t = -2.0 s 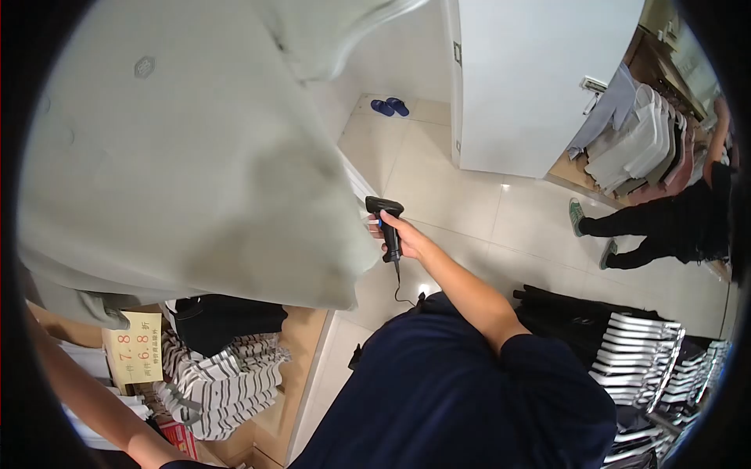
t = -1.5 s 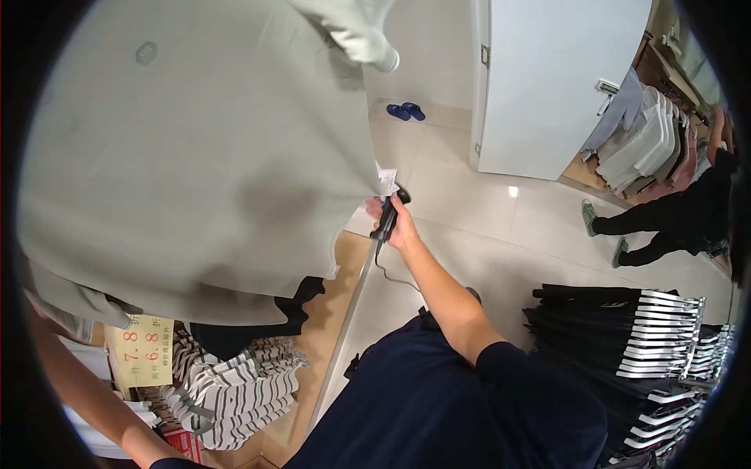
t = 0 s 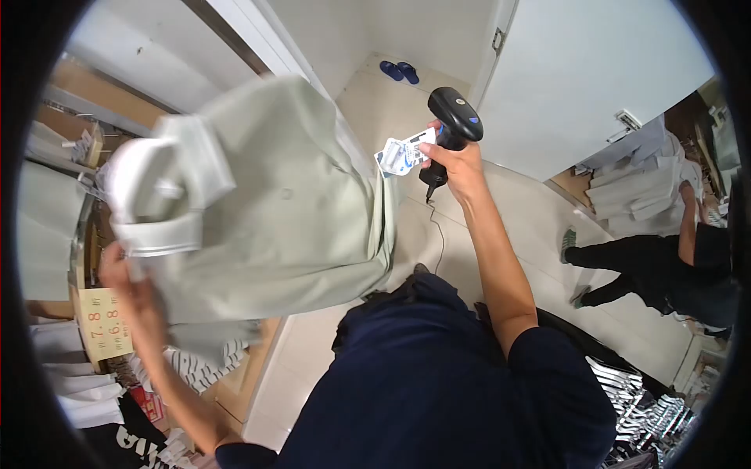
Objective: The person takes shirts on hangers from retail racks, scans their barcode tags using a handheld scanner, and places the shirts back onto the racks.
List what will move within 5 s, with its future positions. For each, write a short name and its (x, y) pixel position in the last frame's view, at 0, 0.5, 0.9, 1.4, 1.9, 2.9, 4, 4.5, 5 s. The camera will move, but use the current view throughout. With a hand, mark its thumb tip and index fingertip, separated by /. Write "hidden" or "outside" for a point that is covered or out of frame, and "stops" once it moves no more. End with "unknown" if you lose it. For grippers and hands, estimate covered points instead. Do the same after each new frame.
black handheld barcode scanner: (449, 129) (315, 220) (363, 257) (355, 241) (334, 124) hidden hidden hidden hidden
pale green polo shirt on hanger: (270, 211) (391, 188) (357, 191) (340, 187) (297, 245) (138, 91) hidden hidden hidden
left hand: (136, 274)/(119, 247) (346, 250)/(353, 247) (328, 236)/(336, 230) (329, 235)/(326, 228) (167, 274)/(159, 239) unknown
right hand: (423, 146)/(431, 126) (338, 235)/(330, 212) (364, 281)/(365, 268) (355, 266)/(360, 253) (339, 140)/(319, 111) unknown

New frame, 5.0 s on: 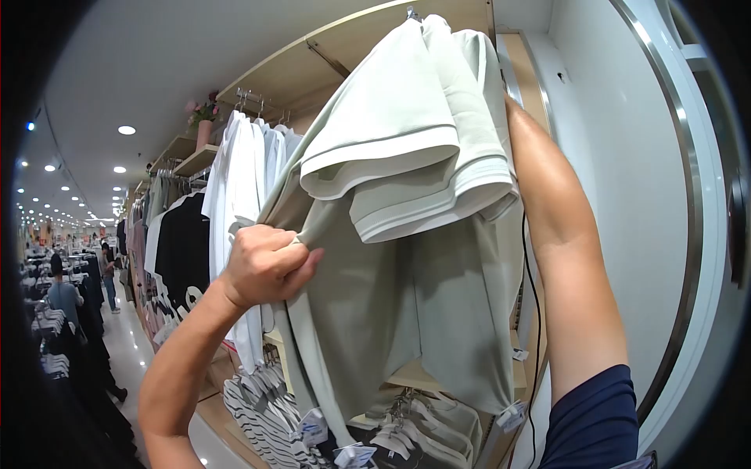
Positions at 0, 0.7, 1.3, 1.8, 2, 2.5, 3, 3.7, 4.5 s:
black handheld barcode scanner: (581, 112) hidden hidden hidden hidden hidden outside outside outside
white polo shirt on hanger: (544, 312) (600, 363) outside outside (495, 459) outside outside outside outside
bunch of pale green polo shirts: (358, 229) (446, 271) hidden hidden hidden (407, 348) hidden hidden hidden
left hand: (313, 252)/(283, 269) (459, 406)/(473, 401) (626, 390)/(632, 365) (671, 331)/(648, 296) (497, 297)/(480, 257) outside outside outside outside
right hand: (445, 66)/(458, 70) (705, 343)/(718, 305) unknown

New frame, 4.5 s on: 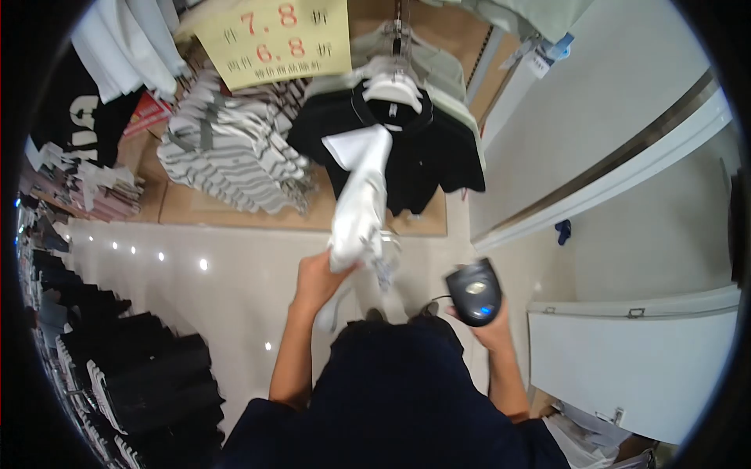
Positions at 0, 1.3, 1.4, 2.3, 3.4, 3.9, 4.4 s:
black handheld barcode scanner: (474, 293) (653, 196) (667, 193) hidden (503, 207) (374, 269) (411, 301)
white polo shirt on hanger: (358, 205) (607, 119) (616, 110) outside hidden hidden hidden
right hand: (447, 311)/(467, 286) (645, 191)/(651, 175) (653, 174)/(661, 161) unknown

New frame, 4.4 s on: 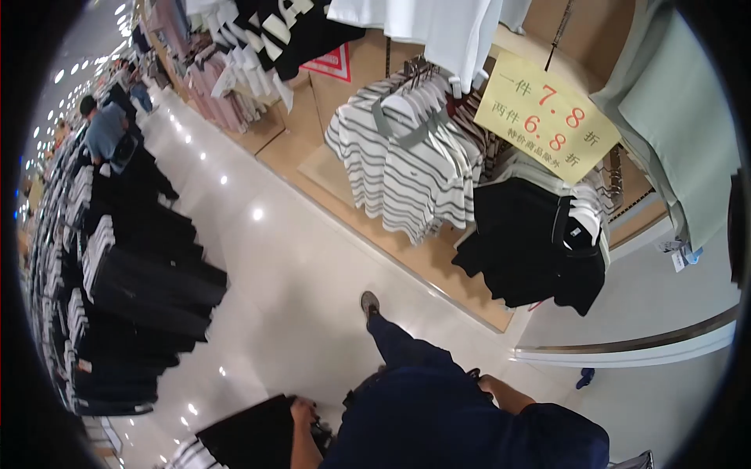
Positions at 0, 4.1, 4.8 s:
black handheld barcode scanner: (474, 376) hidden (332, 184)
black lettered polo shirt on hanger: (293, 26) hidden (304, 176)

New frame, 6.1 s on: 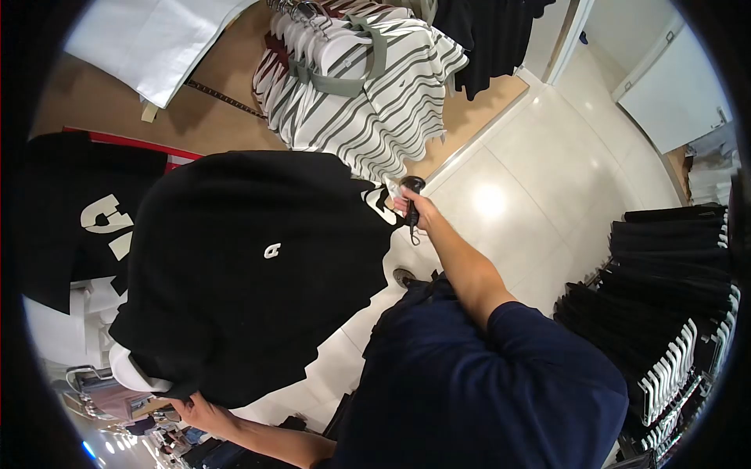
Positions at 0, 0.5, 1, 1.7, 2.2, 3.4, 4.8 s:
black handheld barcode scanner: (412, 197) (392, 221) (408, 173) (345, 275) (362, 316) (304, 338) hidden
black lettered polo shirt on hanger: (252, 270) (203, 288) (262, 309) (406, 210) (356, 240) (327, 267) (81, 109)
left hand: (185, 387)/(174, 376) (169, 407)/(163, 398) (211, 397)/(198, 390) (353, 303)/(350, 294) (343, 302)/(341, 294) (210, 315)/(197, 315) (227, 324)/(225, 320)
right hand: (405, 186)/(401, 194) (385, 213)/(380, 230) (394, 186)/(396, 176) (358, 302)/(348, 279) (370, 335)/(362, 314) (331, 347)/(267, 304) unknown

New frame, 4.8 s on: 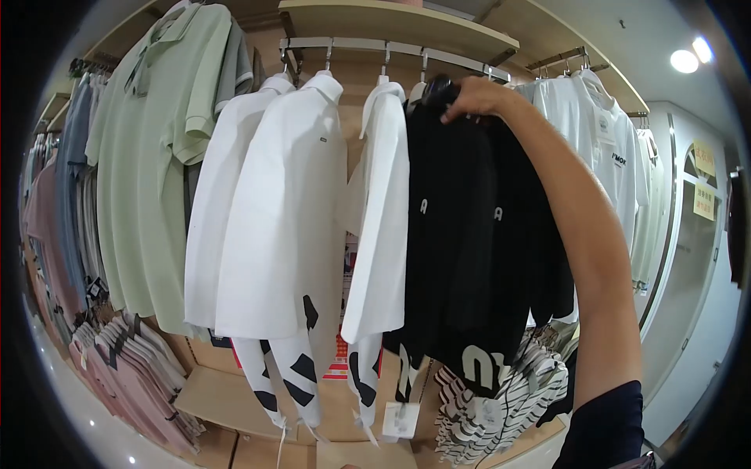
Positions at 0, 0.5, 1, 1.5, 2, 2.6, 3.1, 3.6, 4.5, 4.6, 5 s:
black handheld barcode scanner: (440, 94) (539, 102) (639, 386) outside outside outside outside outside outside outside outside
black lettered polo shirt on hanger: (448, 234) (505, 278) (568, 330) stops
black lettered polo shirt on hanger: (526, 234) (509, 236) (565, 432) (494, 436) (477, 433) outside (427, 468) outside outside outside outside
left hand: outside outside (512, 429)/(519, 403) (500, 453)/(493, 433) outside/(526, 467) outside outside outside outside outside outside
right hand: (451, 125)/(453, 105) (551, 137)/(554, 121) (637, 395)/(637, 368) outside outside outside outside outside outside outside outside

